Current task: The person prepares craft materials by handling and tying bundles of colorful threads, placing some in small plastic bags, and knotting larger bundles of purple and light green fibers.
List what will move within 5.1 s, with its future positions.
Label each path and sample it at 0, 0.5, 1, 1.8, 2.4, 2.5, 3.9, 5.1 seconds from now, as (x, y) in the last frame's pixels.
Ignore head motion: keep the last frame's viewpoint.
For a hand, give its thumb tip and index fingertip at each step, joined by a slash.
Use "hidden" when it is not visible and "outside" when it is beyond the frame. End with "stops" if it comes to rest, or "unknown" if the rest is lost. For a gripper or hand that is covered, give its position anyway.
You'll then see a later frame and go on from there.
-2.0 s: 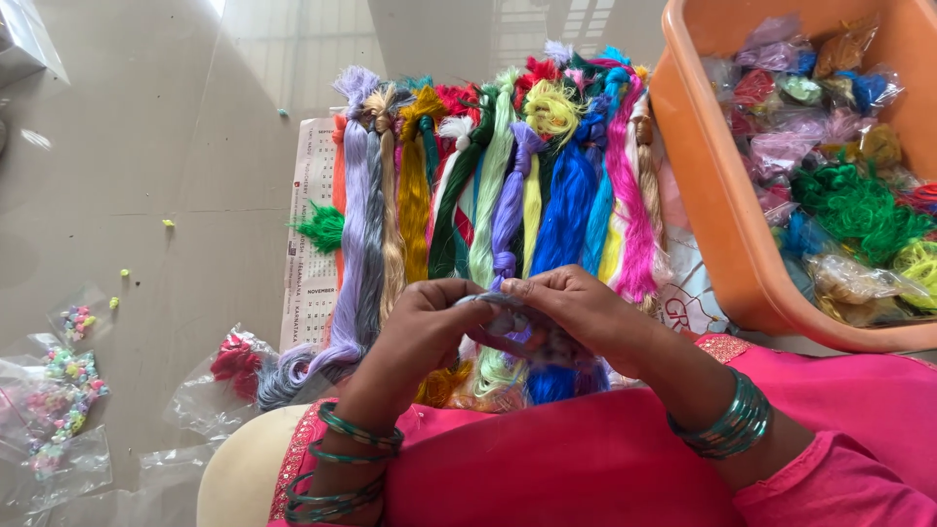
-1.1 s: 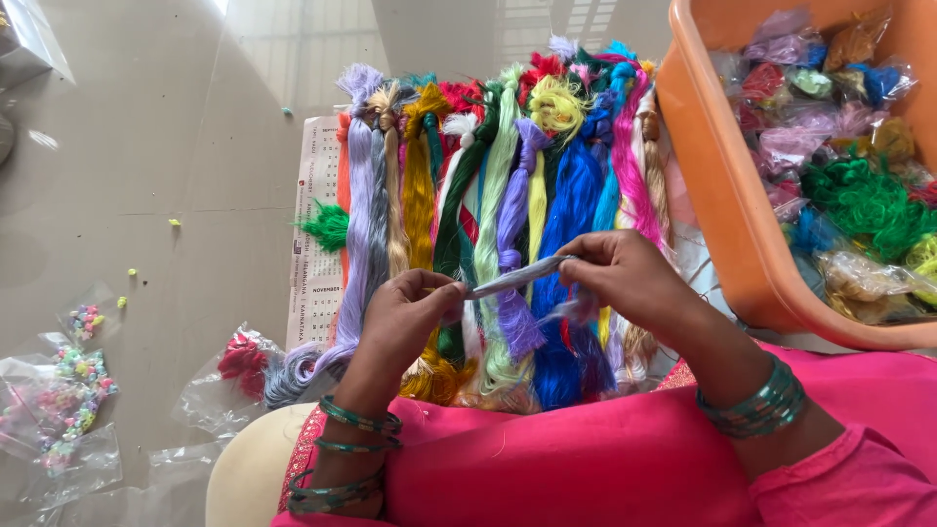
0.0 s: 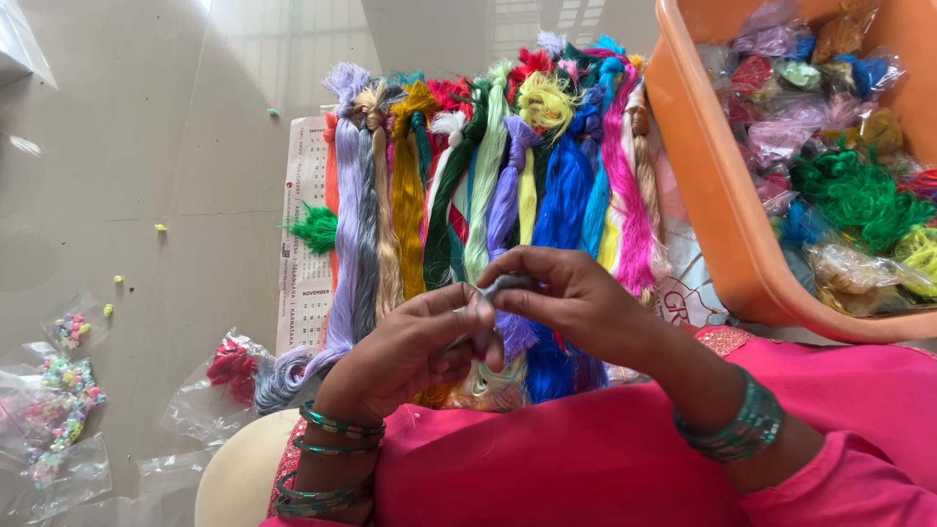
grey thread bundle: (501, 290) (496, 332) (490, 318) (485, 302) (479, 304) (478, 304) (567, 321) (631, 339)
left hand: (472, 299)/(491, 311) (491, 334)/(476, 306) (477, 304)/(468, 298) (460, 291)/(465, 306) (480, 314)/(471, 293) (487, 314)/(482, 296) (575, 362)/(571, 338) (495, 342)/(503, 320)
right hand: (500, 306)/(483, 295) (497, 299)/(480, 297) (495, 309)/(481, 310) (501, 300)/(485, 280) (502, 296)/(492, 277) (494, 308)/(479, 285) (555, 281)/(523, 315) (627, 296)/(609, 313)

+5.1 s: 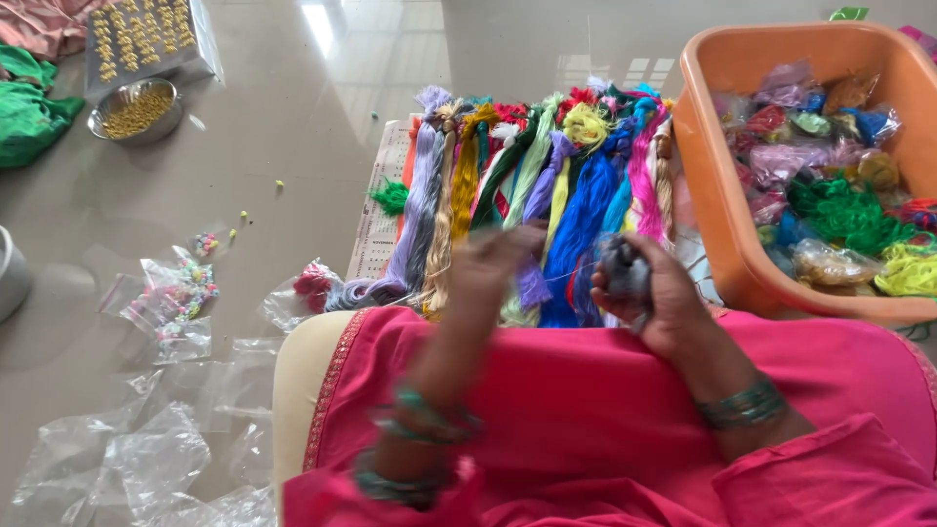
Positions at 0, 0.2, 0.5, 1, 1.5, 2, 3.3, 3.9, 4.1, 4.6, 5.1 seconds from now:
grey thread bundle: (624, 275) (632, 277) (607, 276) (612, 278) (616, 273) (598, 292) (603, 282) (595, 289) (595, 284) (560, 283) (556, 277)
small clear plastic bag: hidden hidden hidden (186, 404) (179, 402) (526, 257) (550, 246) (542, 266) (545, 267) (524, 266) (547, 287)
left hand: (512, 238)/(521, 230) (270, 276)/(257, 272) (281, 390)/(242, 386) (276, 385)/(224, 371) (183, 396)/(183, 384) (489, 223)/(493, 229) (526, 268)/(514, 242) (522, 272)/(526, 274) (517, 272)/(532, 255) (521, 275)/(520, 238) (546, 296)/(541, 266)
right hand: (624, 240)/(608, 254) (638, 231)/(622, 247) (610, 236)/(590, 248) (612, 238)/(590, 246) (617, 238)/(596, 239) (596, 239)/(565, 263) (591, 237)/(583, 248) (571, 253)/(561, 264) (573, 248)/(560, 256) (567, 243)/(548, 251) (546, 279)/(537, 280)

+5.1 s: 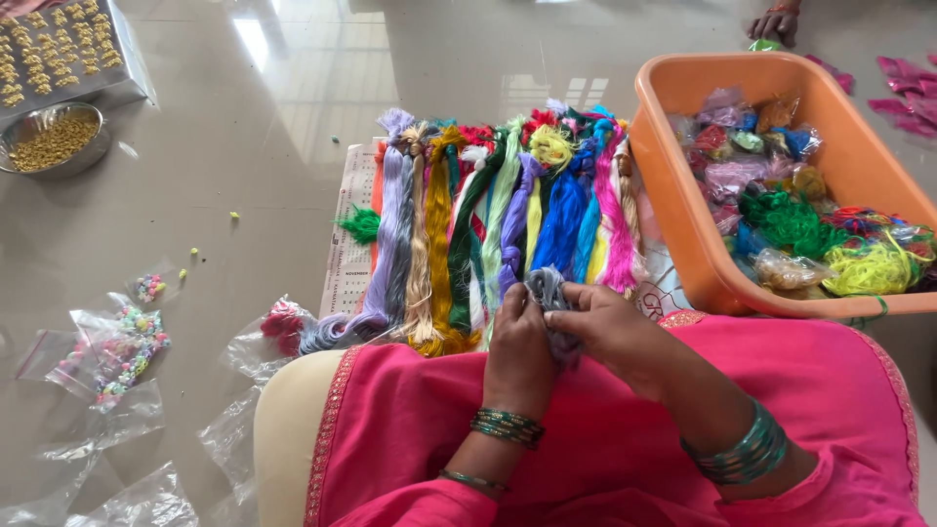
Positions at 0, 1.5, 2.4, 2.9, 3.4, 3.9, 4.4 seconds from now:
grey thread bundle: (550, 305) (545, 312) (515, 315) (499, 333) (317, 263) (344, 247) (344, 247)
small clear plastic bag: (542, 315) (545, 312) (516, 316) (501, 331) (317, 259) (349, 243) (349, 243)
clear bag of red thread: (274, 334) (274, 334) (274, 334) (274, 334) (275, 323) (275, 314) (265, 236)
left hand: (545, 326)/(537, 296) (537, 323)/(534, 286) (511, 321)/(510, 294) (474, 334)/(487, 294) (304, 299)/(323, 281) (291, 348)/(264, 340) (287, 248)/(265, 251)
right hand: (548, 310)/(539, 312) (598, 348)/(559, 322) (592, 343)/(565, 303) (625, 294)/(610, 276) (598, 296)/(590, 289) (583, 297)/(576, 290) (580, 303)/(575, 297)

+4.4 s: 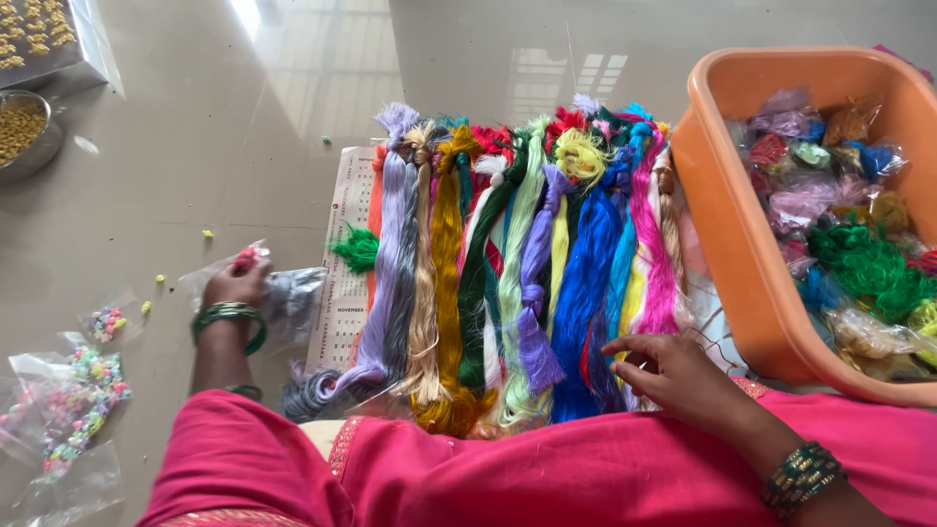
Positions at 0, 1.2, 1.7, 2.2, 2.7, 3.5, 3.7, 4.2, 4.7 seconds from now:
clear bag of red thread: (237, 266) (284, 277) stops
small clear plastic bag: hidden hidden (531, 316) (581, 312) (582, 325) (586, 360) (591, 372) (581, 502) (588, 478)
right hand: (612, 365)/(605, 352) (621, 377)/(610, 357) (647, 351)/(607, 314) (607, 357)/(584, 338) (610, 361)/(594, 328) (651, 342)/(643, 348) (641, 348)/(632, 349) (602, 449)/(586, 439) (553, 289)/(549, 290)

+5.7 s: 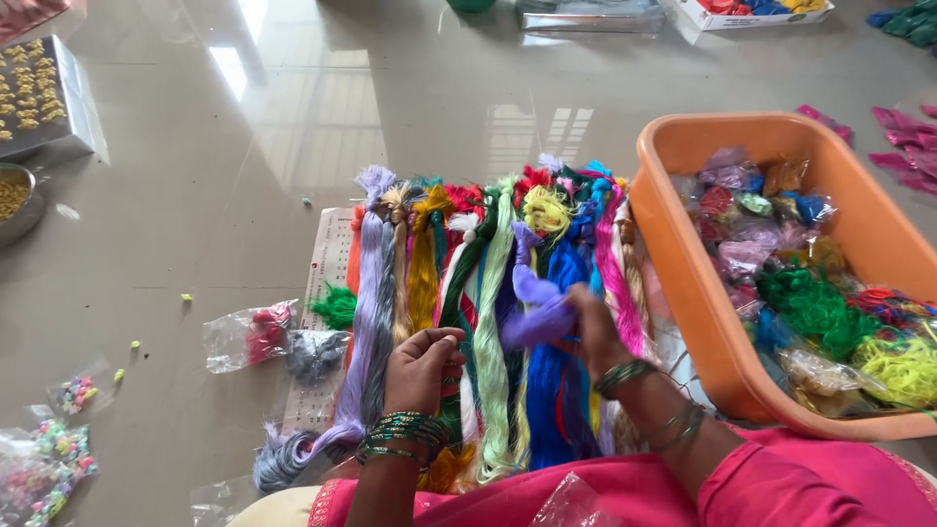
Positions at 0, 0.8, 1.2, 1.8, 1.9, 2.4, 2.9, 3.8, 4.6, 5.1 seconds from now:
purple thread bundle: (536, 300) (549, 298) (571, 418) outside outside outside outside outside hidden hidden
left hand: (450, 338)/(460, 335) (500, 371)/(464, 294) (451, 381)/(441, 361) (445, 520)/(443, 476) outside/(437, 509) outside/(479, 523) outside outside outside outside
right hand: (564, 294)/(552, 306) (583, 298)/(552, 278) (645, 385)/(618, 364) (703, 371)/(671, 373) (691, 372)/(665, 377) (608, 473)/(571, 407) (636, 488)/(598, 466) (717, 482)/(671, 452) outside outside

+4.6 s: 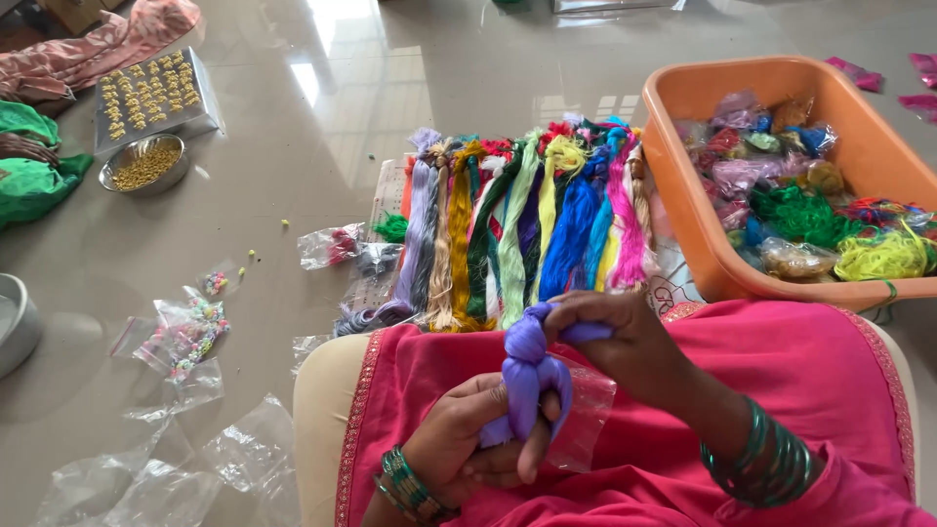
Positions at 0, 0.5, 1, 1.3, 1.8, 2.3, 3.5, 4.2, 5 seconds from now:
purple thread bundle: (530, 366) (533, 361) (546, 353) (536, 353) (547, 345) (551, 367) (552, 364) (548, 355) (540, 351)
left hand: (510, 381)/(547, 411) (514, 354)/(554, 380) (526, 363)/(556, 378) (511, 359)/(547, 374) (496, 336)/(521, 342) (521, 373)/(536, 344) (559, 389)/(558, 334) (568, 369)/(552, 330) (545, 356)/(549, 351)
right hand: (565, 339)/(552, 333) (558, 381)/(529, 361) (569, 372)/(542, 357) (568, 374)/(552, 368) (570, 356)/(538, 355) (571, 396)/(577, 386) (571, 380)/(572, 375) (588, 347)/(570, 335) (581, 359)/(560, 349)

